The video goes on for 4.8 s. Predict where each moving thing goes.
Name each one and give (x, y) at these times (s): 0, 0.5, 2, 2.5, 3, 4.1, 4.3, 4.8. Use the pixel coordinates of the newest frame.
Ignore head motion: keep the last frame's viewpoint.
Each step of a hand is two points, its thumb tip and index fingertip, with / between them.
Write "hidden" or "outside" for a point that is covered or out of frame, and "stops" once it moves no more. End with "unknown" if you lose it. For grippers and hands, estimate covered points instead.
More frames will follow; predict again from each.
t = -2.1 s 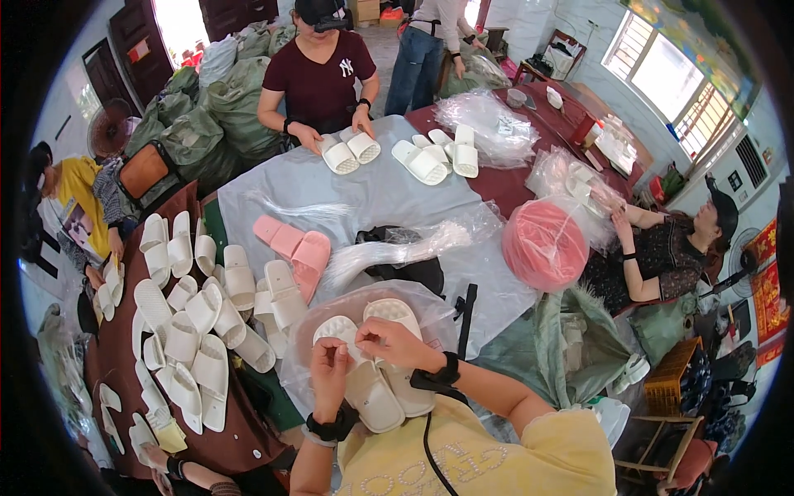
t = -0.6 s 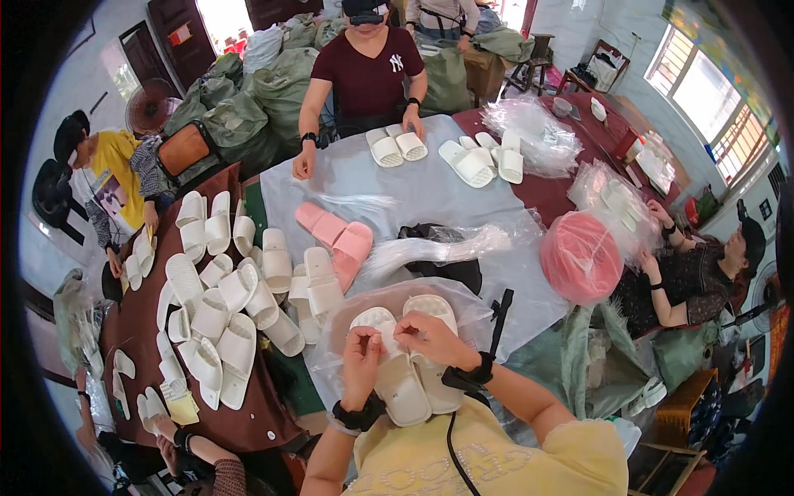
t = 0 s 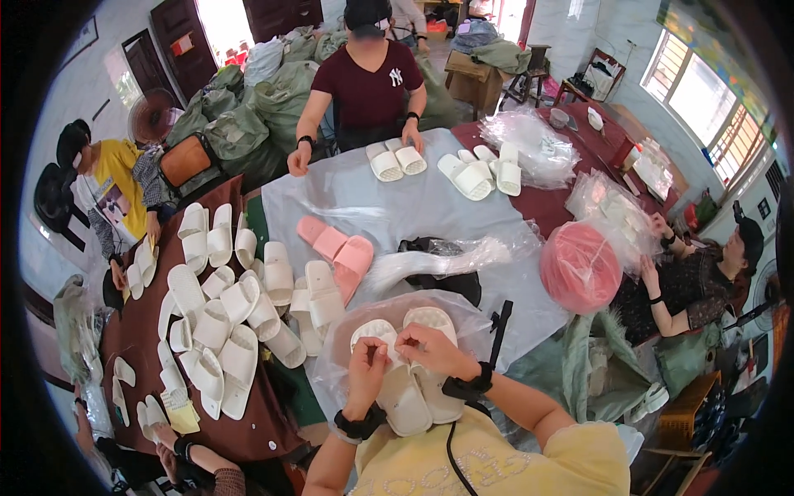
white slipper: (396, 386) (396, 386) (396, 386) (396, 386) (383, 384) (588, 253) stops
white slipper: (435, 372) (435, 372) (435, 372) (435, 372) (432, 366) (617, 262) stops
left hand: (385, 347)/(384, 344) (389, 349)/(388, 347) (389, 348)/(387, 347) (392, 349)/(389, 349) (372, 355)/(359, 338) (354, 374)/(349, 364) (332, 367)/(334, 361) (318, 326)/(315, 327)
right hand: (403, 350)/(402, 344) (404, 350)/(403, 346) (409, 348)/(407, 345) (408, 348)/(407, 345) (418, 363)/(408, 323) (575, 275)/(580, 272) (560, 276)/(565, 267) (443, 370)/(441, 373)

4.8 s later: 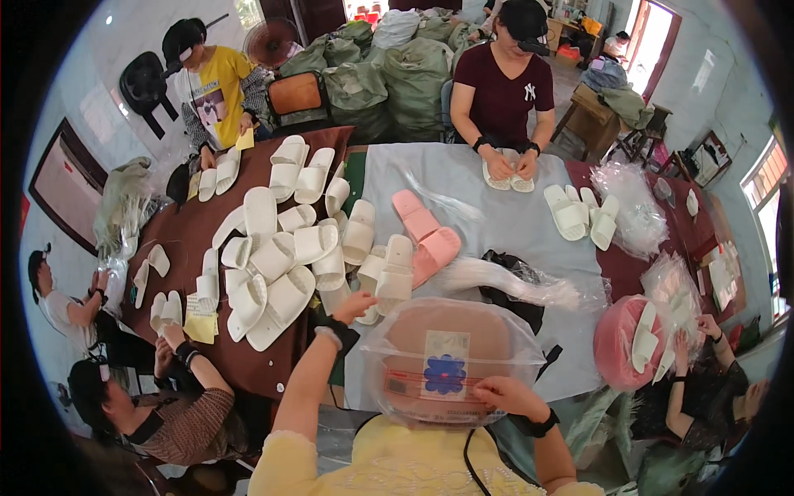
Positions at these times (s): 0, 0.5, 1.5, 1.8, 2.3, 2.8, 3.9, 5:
white slipper: (393, 283) (382, 270) (469, 408) (458, 416) (442, 381) (444, 377) (430, 359) (429, 361)
white slipper: (399, 254) (391, 250) (409, 322) (468, 360) (487, 340) (483, 336) (490, 352) (490, 352)
left hand: (379, 297)/(374, 296) (371, 288)/(366, 284) (401, 382)/(425, 360) (427, 397)/(447, 385) (423, 337)/(441, 312) (440, 387)/(428, 343) (460, 396)/(474, 365) (460, 396)/(475, 359)
right hand: (482, 387)/(478, 388) (469, 384)/(467, 383) (500, 342)/(470, 341) (489, 358)/(480, 351) (499, 388)/(488, 382) (503, 383)/(521, 342) (506, 280)/(514, 278) (485, 270)/(486, 270)

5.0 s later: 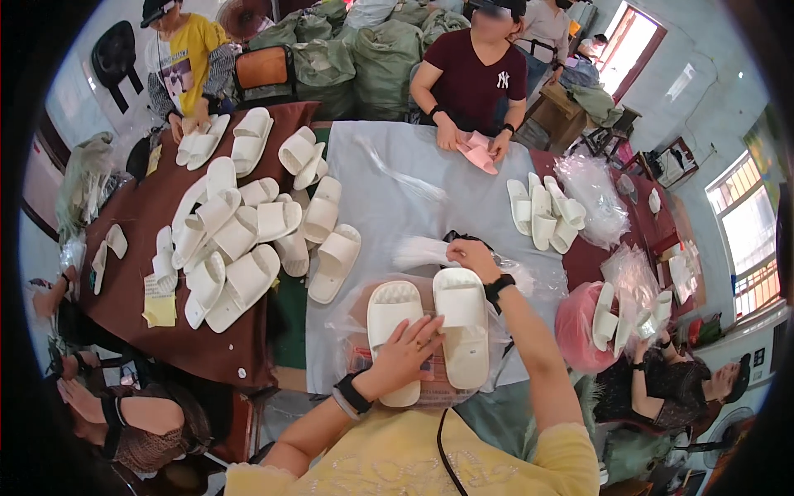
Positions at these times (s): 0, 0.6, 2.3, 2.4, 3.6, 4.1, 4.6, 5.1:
white slipper: (462, 326) (462, 326) (462, 326) (462, 326) (462, 326) (452, 347) (454, 359) (454, 359)
thin clear plastic tie: (447, 254) (457, 244) (385, 354) (391, 355) (460, 331) (462, 330) (481, 292) (470, 287)
left hand: (428, 376)/(442, 338) (432, 321)/(434, 286) (374, 360)/(373, 357) (388, 360)/(386, 357) (451, 355)/(458, 360) (464, 346)/(468, 348) (395, 416)/(413, 408) (384, 387)/(399, 393)
right hand: (450, 250)/(451, 250) (466, 242)/(465, 241) (482, 311)/(473, 284) (474, 322)/(465, 293) (476, 314)/(471, 308) (464, 322)/(462, 326) (495, 286)/(491, 288) (476, 289)/(473, 287)

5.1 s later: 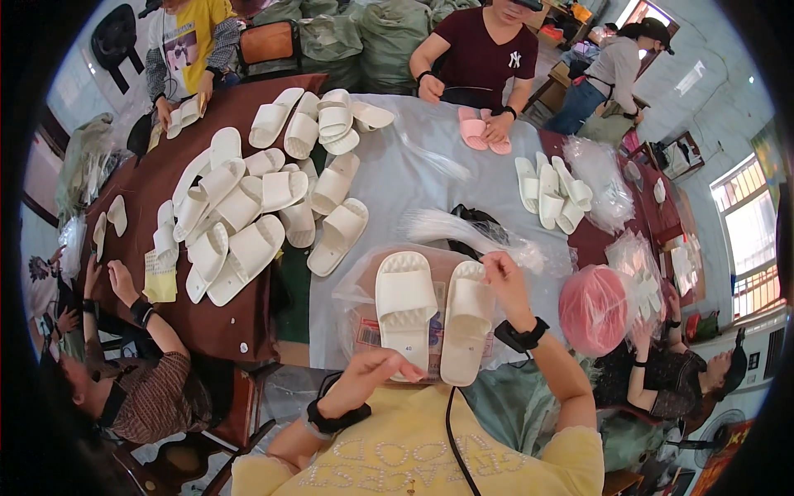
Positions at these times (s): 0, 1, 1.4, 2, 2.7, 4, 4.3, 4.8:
white slipper: (466, 321) (466, 321) (466, 321) (466, 321) (454, 334) stops
thin clear plastic tie: (480, 260) (399, 283) (426, 256) (435, 282) (444, 291) (442, 311) stops
left hand: (395, 360)/(409, 366) (404, 303)/(408, 300) (404, 327)/(413, 324) (425, 288)/(431, 273) (432, 297)/(435, 288) (430, 321)/(446, 317) (427, 320)/(440, 316) (429, 321)/(440, 314)
right hand: (486, 262)/(483, 261) (399, 276)/(398, 275) (427, 255)/(427, 251) (441, 299)/(435, 288) (459, 296)/(453, 280) (432, 320)/(443, 289) (431, 318)/(445, 290) (430, 310)/(448, 284)

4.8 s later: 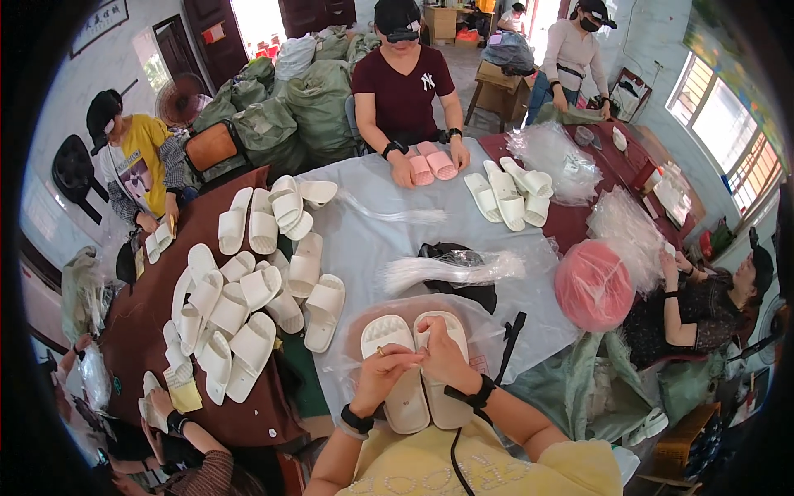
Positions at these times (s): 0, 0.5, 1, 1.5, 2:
left hand: (414, 365)/(420, 357) (409, 351)/(409, 348) (405, 345)/(403, 339) stops
right hand: (416, 354)/(422, 326) (422, 356)/(421, 336) (419, 347)/(420, 343) stops

